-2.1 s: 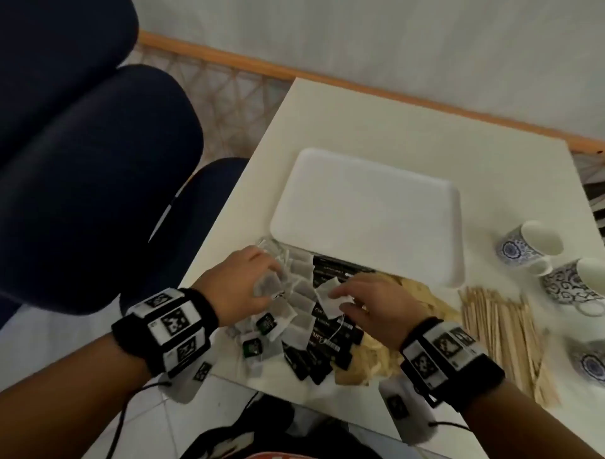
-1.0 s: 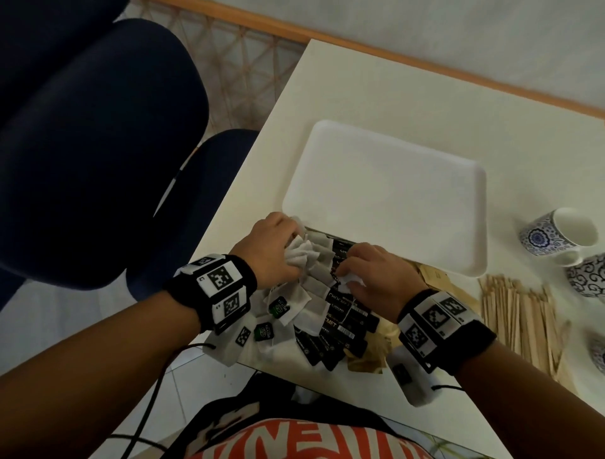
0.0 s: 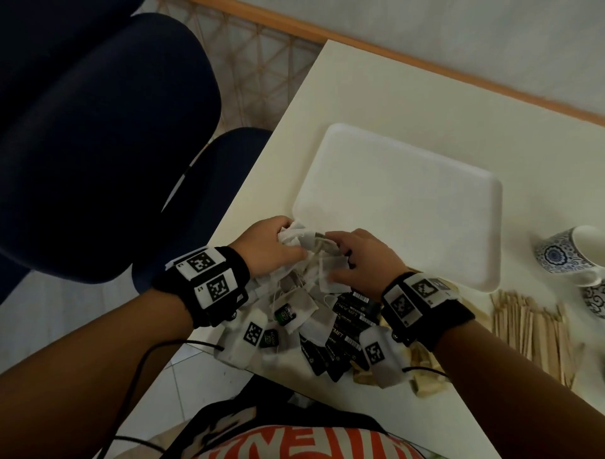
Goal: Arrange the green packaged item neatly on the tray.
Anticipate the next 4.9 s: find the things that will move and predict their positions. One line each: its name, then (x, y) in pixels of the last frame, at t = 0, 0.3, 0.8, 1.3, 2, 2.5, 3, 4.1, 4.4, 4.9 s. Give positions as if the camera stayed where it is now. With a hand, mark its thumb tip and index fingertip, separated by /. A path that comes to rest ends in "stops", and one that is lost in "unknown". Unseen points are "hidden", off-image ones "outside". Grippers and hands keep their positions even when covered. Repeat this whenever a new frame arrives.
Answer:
bunch of white tea bags with green tags: (301, 238) (301, 238) (323, 231) (326, 223) (334, 186) (309, 166) (300, 154) (318, 138) (323, 137) (328, 143)
white tea bag with green tag: hidden hidden hidden hidden hidden (330, 193) (324, 187) (341, 121) (345, 105) (345, 105)
left hand: (307, 249)/(301, 243) (305, 246)/(298, 249) (327, 204)/(331, 226) (332, 226)/(334, 213) (346, 186)/(346, 171) (313, 163)/(318, 152) (303, 152)/(307, 140) (324, 138)/(324, 128) (333, 136)/(331, 132) (336, 142)/(337, 134)
right hand: (329, 272)/(322, 236) (326, 274)/(333, 260) (324, 237)/(333, 214) (367, 208)/(363, 193) (354, 191)/(354, 168) (359, 187)/(353, 176) (321, 179)/(329, 175) (348, 109)/(342, 104) (339, 129)/(342, 114) (362, 138)/(361, 119)

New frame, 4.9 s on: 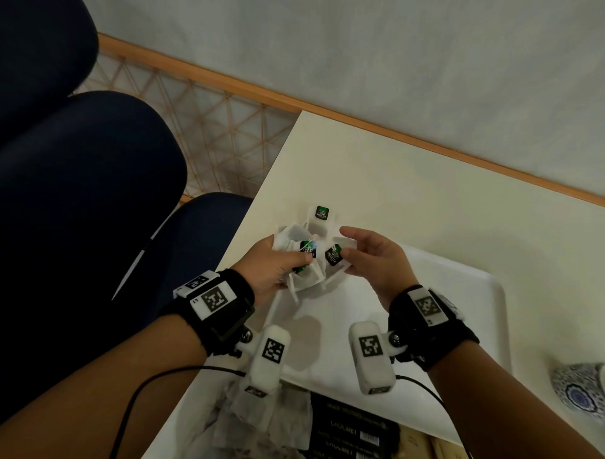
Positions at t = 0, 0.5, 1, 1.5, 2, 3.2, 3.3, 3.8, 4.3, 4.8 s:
bunch of white tea bags with green tags: (301, 257) (293, 256) (284, 243) (287, 244) (290, 245) (290, 249) (292, 252) (297, 254) (289, 254) (296, 254)
white tea bag with green tag: hidden (354, 248) (342, 241) (342, 223) (341, 225) (341, 215) stops
white tea bag with green tag: (335, 257) (323, 257) (311, 237) (315, 241) (319, 241) (318, 246) (321, 250) (327, 251) (317, 252) (325, 250)
left hand: (311, 258)/(311, 243) (302, 256)/(300, 242) (288, 240)/(287, 225) (293, 242)/(293, 225) (297, 243)/(298, 224) (295, 248)/(298, 229) (299, 251)/(301, 231) (304, 252)/(305, 235) (294, 253)/(296, 235) (302, 254)/(304, 236)
right hand: (342, 253)/(339, 233) (357, 244)/(349, 232) (348, 238)/(342, 238) (352, 218)/(348, 217) (352, 220)/(345, 223) (344, 204)/(340, 198) (348, 217)/(342, 215) (342, 240)/(330, 239) (329, 246)/(317, 243) (343, 240)/(327, 238)

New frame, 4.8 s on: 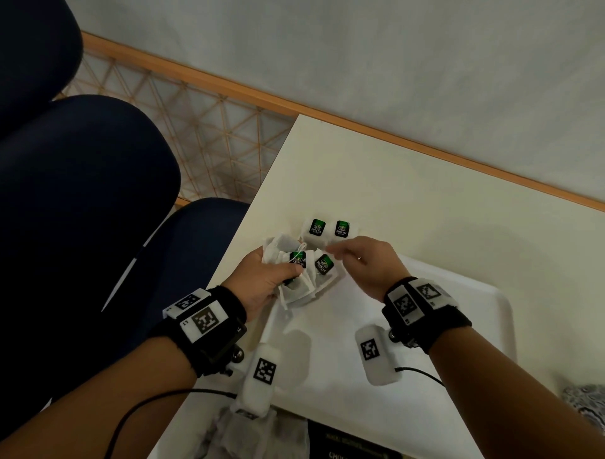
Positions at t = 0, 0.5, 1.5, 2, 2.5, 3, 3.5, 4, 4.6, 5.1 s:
bunch of white tea bags with green tags: (293, 270) (281, 264) (288, 264) (274, 262) (279, 259) (292, 263) (299, 265) (285, 262) (257, 266) (259, 261)
white tea bag with green tag: (323, 267) (336, 255) (310, 238) (310, 238) (310, 238) (310, 238) (310, 238) (310, 238) (310, 238) hidden
white tea bag with green tag: hidden (287, 260) (303, 262) (335, 263) (343, 241) stops
white tea bag with green tag: hidden hidden hidden hidden hidden hidden hidden (317, 275) (331, 283) (312, 246)
left hand: (299, 269)/(301, 249) (290, 266)/(290, 246) (307, 272)/(303, 253) (288, 263)/(282, 250) (296, 257)/(288, 248) (304, 258)/(302, 247) (314, 276)/(315, 253) (308, 264)/(306, 244) (279, 265)/(273, 247) (275, 265)/(272, 248)
right hand: (343, 254)/(326, 251) (343, 249)/(334, 245) (307, 257)/(308, 256) (339, 254)/(336, 251) (351, 226)/(347, 219) (309, 277)/(308, 248) (327, 263)/(322, 249) (327, 273)/(332, 275) (333, 271)/(325, 268) (314, 233)/(306, 228)

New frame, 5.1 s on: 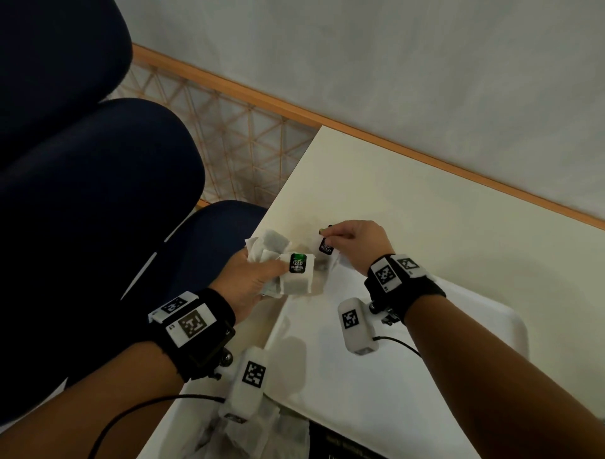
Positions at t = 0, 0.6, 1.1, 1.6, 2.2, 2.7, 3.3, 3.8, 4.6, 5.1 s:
bunch of white tea bags with green tags: (274, 259) (292, 264) (294, 266) (299, 270) (278, 266) (282, 264) (311, 283) (299, 277) (303, 283) (299, 295)
white tea bag with green tag: (297, 272) (330, 280) (353, 257) (356, 250) (356, 250) (356, 250) (356, 250) (356, 250) hidden hidden
white tea bag with green tag: hidden hidden hidden hidden (315, 280) (323, 258) stops
left hand: (289, 265)/(287, 248) (309, 259)/(308, 253) (298, 259)/(306, 253) (305, 265)/(310, 259) (275, 246)/(293, 250) (285, 254)/(293, 252) (311, 258)/(326, 265) (303, 258)/(310, 264) (297, 260)/(310, 270) (302, 267)/(314, 277)
right hand: (328, 238)/(321, 232) (335, 270)/(331, 268) (360, 247)/(357, 244) (307, 304)/(307, 282) (324, 272)/(316, 272) (325, 247)/(319, 237) (319, 292)/(320, 260) (352, 271)/(346, 263) (350, 257)/(349, 243) (316, 291)/(312, 274)

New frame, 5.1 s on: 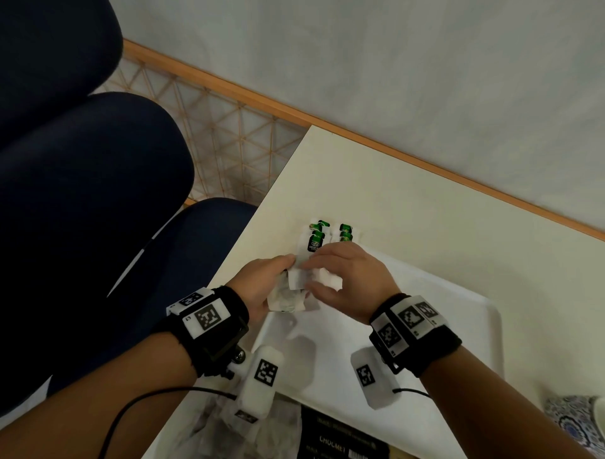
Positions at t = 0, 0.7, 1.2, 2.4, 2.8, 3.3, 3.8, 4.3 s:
bunch of white tea bags with green tags: (291, 286) (280, 272) (273, 239) (292, 267) hidden hidden hidden hidden
white tea bag with green tag: (301, 276) (331, 257) (306, 260) (312, 251) (312, 251) (312, 251) hidden hidden
left hand: (294, 260)/(305, 269) (275, 270)/(287, 248) (270, 237)/(271, 222) (287, 267)/(299, 244) (296, 267)/(305, 245) (291, 282)/(320, 267) (293, 269)/(292, 251) (310, 277)/(296, 241)
right hand: (308, 281)/(304, 266) (332, 254)/(324, 250) (310, 252)/(306, 245) (342, 272)/(337, 266) (332, 279)/(334, 248) (328, 262)/(323, 261) (323, 251)/(321, 249) (340, 278)/(353, 254)

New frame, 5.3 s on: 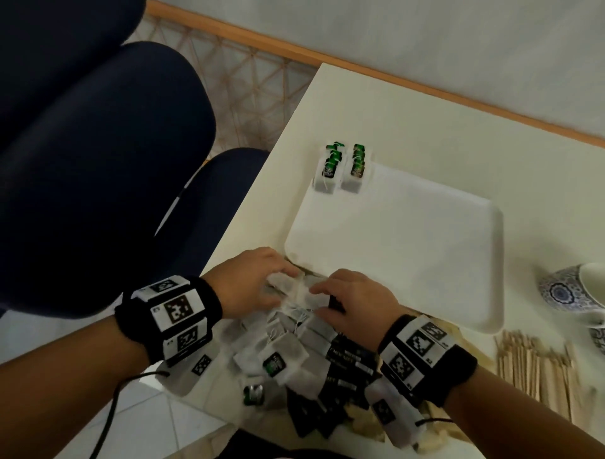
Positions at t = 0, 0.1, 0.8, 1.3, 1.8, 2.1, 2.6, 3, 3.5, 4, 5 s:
bunch of white tea bags with green tags: (293, 289) (295, 295) (298, 284) (294, 250) (307, 255) (307, 240) (291, 203) (304, 190) (313, 184) (297, 189) (312, 198)
white tea bag with green tag: hidden hidden hidden hidden (323, 245) (334, 232) (345, 194) (351, 188) (355, 176) hidden hidden
white tea bag with green tag: hidden hidden hidden hidden hidden hidden (301, 198) (319, 188) (330, 182) (325, 189) (327, 171)
white tea bag with green tag: hidden hidden hidden hidden hidden hidden hidden hidden hidden (306, 183) (328, 191)
left hand: (283, 300)/(301, 272) (280, 311)/(301, 276) (282, 279)/(296, 273) (295, 256)/(302, 259) (330, 260)/(326, 252) (327, 253)/(327, 239) (305, 198)/(304, 198) (315, 184)/(315, 185) (326, 180)/(323, 181) (303, 191)/(307, 188) (329, 195)/(329, 194)
right hand: (314, 306)/(307, 288) (306, 313)/(306, 282) (313, 290)/(307, 288) (326, 285)/(313, 280) (330, 235)/(320, 215) (328, 233)/(329, 226) (356, 191)/(350, 192) (359, 176)/(353, 176) (361, 160)/(359, 158) (328, 178)/(324, 176) (334, 186)/(332, 183)

